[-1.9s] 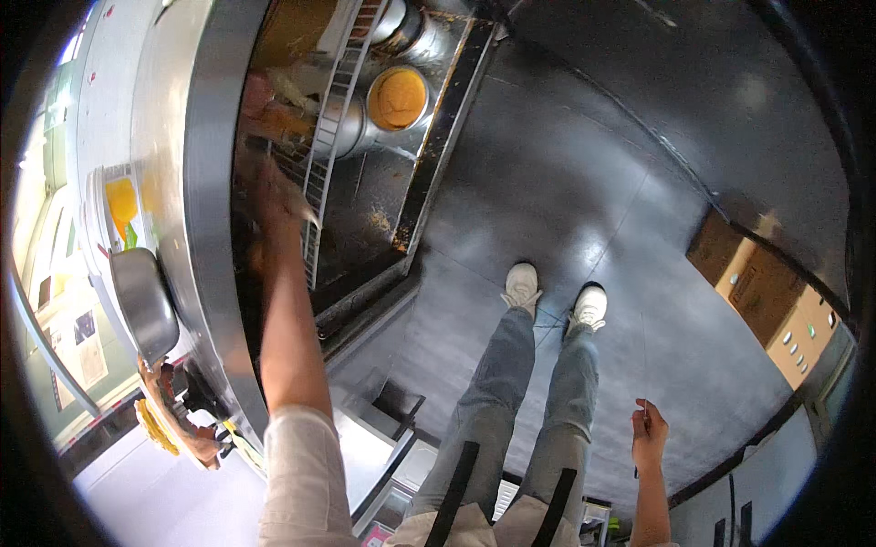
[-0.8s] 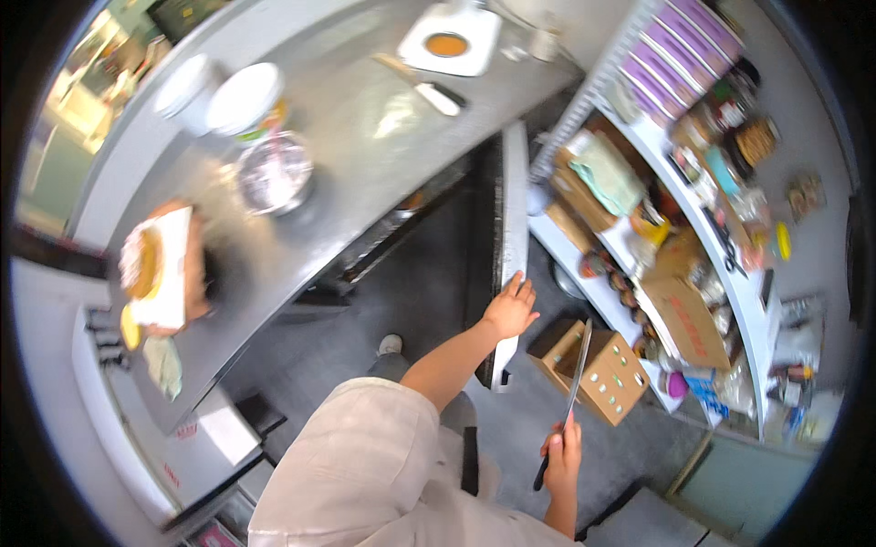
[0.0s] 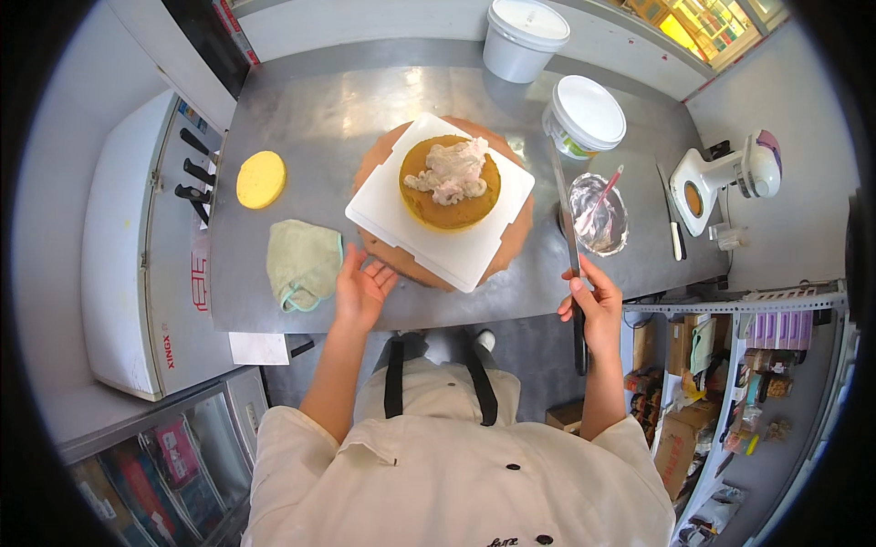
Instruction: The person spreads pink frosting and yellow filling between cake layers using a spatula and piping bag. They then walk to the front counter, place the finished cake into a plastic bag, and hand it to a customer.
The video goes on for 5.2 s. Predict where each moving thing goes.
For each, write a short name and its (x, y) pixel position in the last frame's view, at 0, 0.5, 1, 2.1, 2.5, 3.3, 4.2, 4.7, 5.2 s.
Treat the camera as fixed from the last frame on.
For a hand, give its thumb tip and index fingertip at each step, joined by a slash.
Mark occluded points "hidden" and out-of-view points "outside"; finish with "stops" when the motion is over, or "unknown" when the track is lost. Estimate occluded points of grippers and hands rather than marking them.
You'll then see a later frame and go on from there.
black-handled icing spatula: (572, 254) (544, 209) (515, 206) (494, 166) (476, 184) (517, 171) (535, 163) (502, 164) (563, 159)
left hand: (353, 246)/(372, 247) (389, 233)/(363, 221) (388, 230)/(364, 216) (389, 228)/(365, 213) (387, 225)/(369, 210) (382, 224)/(368, 206) (376, 205)/(369, 186) (397, 239)/(376, 225) (384, 235)/(366, 212)
right hand: (571, 284)/(573, 255) (553, 297)/(551, 272) (533, 303)/(533, 277) (539, 273)/(526, 241) (530, 275)/(515, 244) (543, 275)/(535, 248) (544, 267)/(530, 240) (523, 269)/(516, 241) (542, 272)/(538, 240)

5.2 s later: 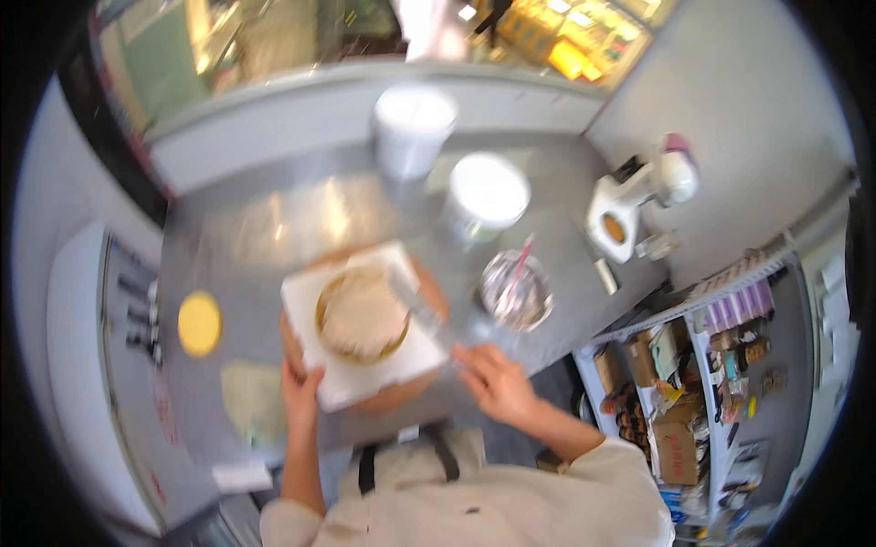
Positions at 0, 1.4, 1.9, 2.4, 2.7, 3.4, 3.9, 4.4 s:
black-handled icing spatula: (435, 324) (428, 276) (422, 277) (422, 277) (422, 277) (422, 277) (422, 277) (548, 304)
left hand: (320, 368)/(299, 347) (278, 321)/(295, 316) (302, 329)/(301, 317) (291, 329)/(295, 320) (302, 332)/(302, 322) (276, 348)/(292, 342) (292, 318)/(299, 316) (291, 346)/(280, 332)
right hand: (469, 373)/(457, 346) (443, 291)/(428, 294) (432, 304)/(424, 298) (436, 303)/(423, 301) (434, 306)/(422, 299) (462, 290)/(442, 297) (438, 301)/(429, 298) (538, 326)/(540, 308)

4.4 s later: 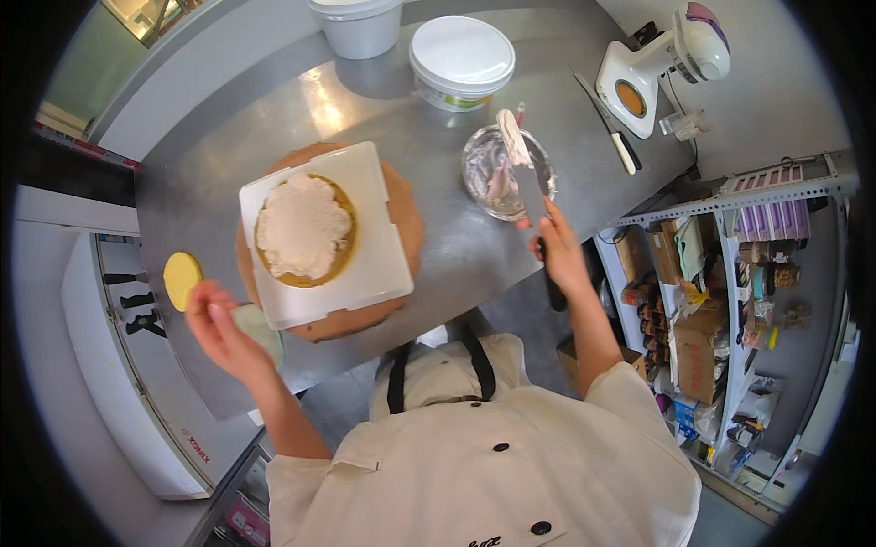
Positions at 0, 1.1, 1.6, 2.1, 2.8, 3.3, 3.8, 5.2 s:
black-handled icing spatula: (532, 202) (620, 188) (672, 183) (680, 143) (527, 68) (471, 127) (473, 105) (439, 148)
round white tub lid: (463, 53) (463, 53) (464, 54) (450, 73) (217, 89) (178, 100) (295, 67) (191, 132)
left hand: (233, 297)/(225, 281) (471, 167)/(471, 170) (465, 102)/(464, 87) (432, 119)/(435, 102) (190, 205)/(160, 175) (156, 196)/(145, 173) (268, 98)/(266, 97) (161, 192)/(167, 176)
right hand: (536, 218)/(541, 194) (614, 206)/(615, 213) (663, 212)/(656, 218) (659, 165)/(655, 162) (492, 86)/(493, 82) (463, 130)/(468, 140) (466, 117)/(470, 129) (449, 144)/(447, 154)

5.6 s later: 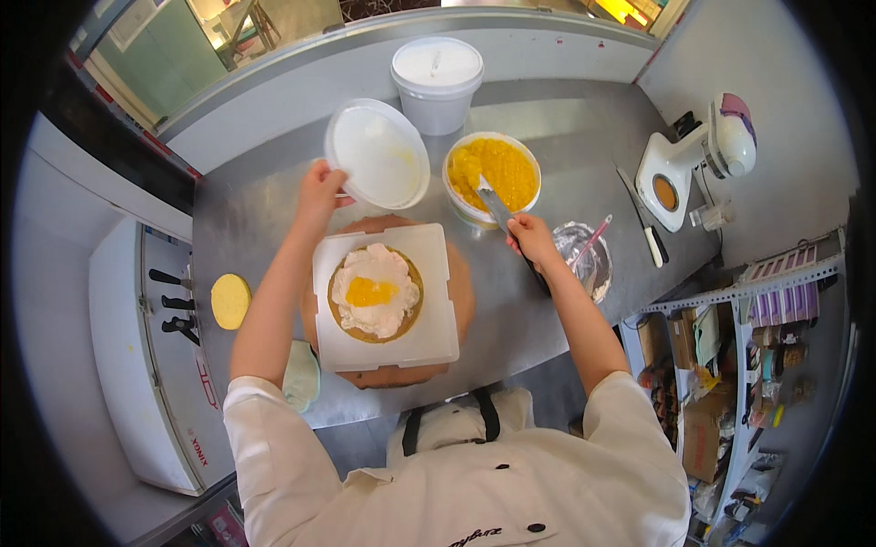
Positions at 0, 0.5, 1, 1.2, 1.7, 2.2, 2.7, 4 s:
black-handled icing spatula: (504, 220) (444, 285) (508, 253) (544, 205) (536, 165) (644, 279) hidden hidden
round white tub lid: (378, 155) (372, 166) (299, 200) (302, 206) (300, 212) hidden hidden hidden
left hand: (341, 171)/(344, 170) (314, 183)/(326, 177) (276, 220)/(282, 216) (283, 231)/(288, 229) (241, 296)/(243, 284) (560, 430)/(569, 411) (576, 445)/(570, 440) (720, 489)/(718, 489)
right hand: (508, 220)/(504, 229) (489, 281)/(490, 278) (528, 266)/(522, 266) (574, 223)/(569, 215) (541, 160)/(543, 149) (548, 474)/(568, 458) outside outside

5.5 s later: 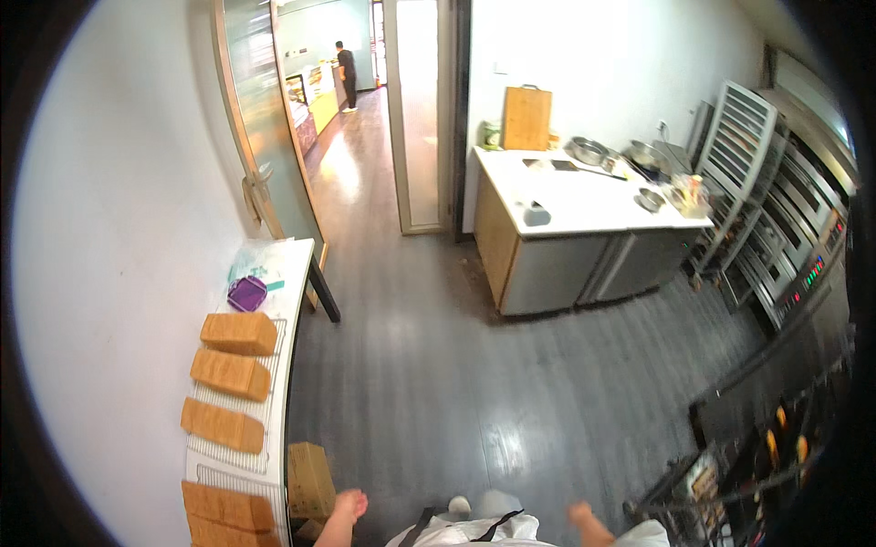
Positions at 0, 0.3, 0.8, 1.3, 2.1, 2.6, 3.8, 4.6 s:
left hand: (359, 490)/(361, 492) (345, 359)/(347, 358) (324, 294)/(325, 297) (317, 178)/(320, 178) (242, 163)/(243, 163) (215, 178)/(214, 182) (233, 141)/(233, 142) (274, 98)/(275, 99)
right hand: (562, 501)/(567, 503) (531, 440)/(536, 445) (427, 203)/(427, 207) (384, 189)/(387, 191) (321, 163)/(323, 165) (234, 150)/(235, 152) (254, 94)/(255, 94) (279, 73)/(280, 72)

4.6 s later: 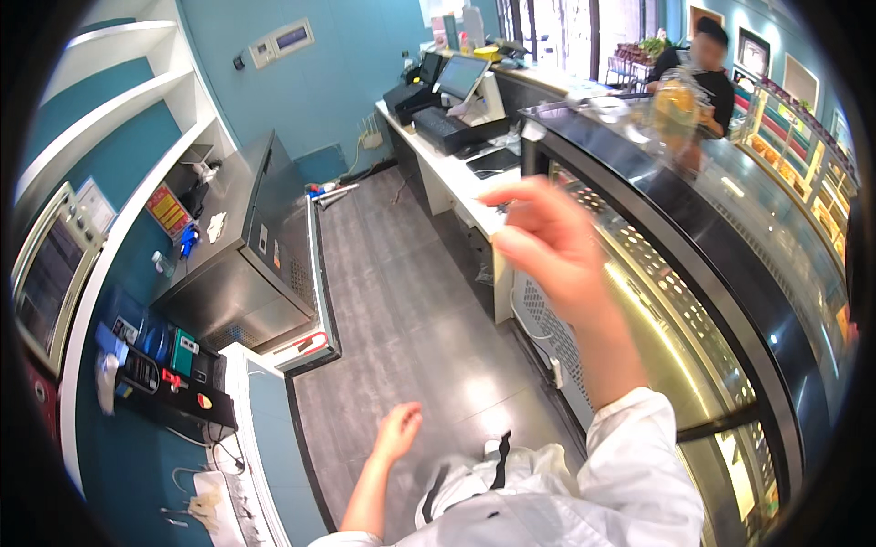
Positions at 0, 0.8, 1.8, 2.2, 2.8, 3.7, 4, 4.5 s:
clear plastic bag: hidden hidden hidden hidden hidden (525, 135) (506, 106) (452, 187)
left hand: (413, 421)/(412, 411) (432, 71)/(433, 67) (481, 28)/(483, 25) (543, 56)/(544, 57) (502, 126)/(512, 122) (483, 140)/(493, 132) (496, 108)/(503, 103) (472, 168)/(471, 170)
right hand: (495, 255)/(486, 217) (498, 309)/(494, 315) (398, 268)/(399, 272) (371, 273)/(375, 273) (471, 195)/(477, 196) (519, 144)/(520, 141) (505, 114)/(505, 104) (420, 226)/(426, 223)

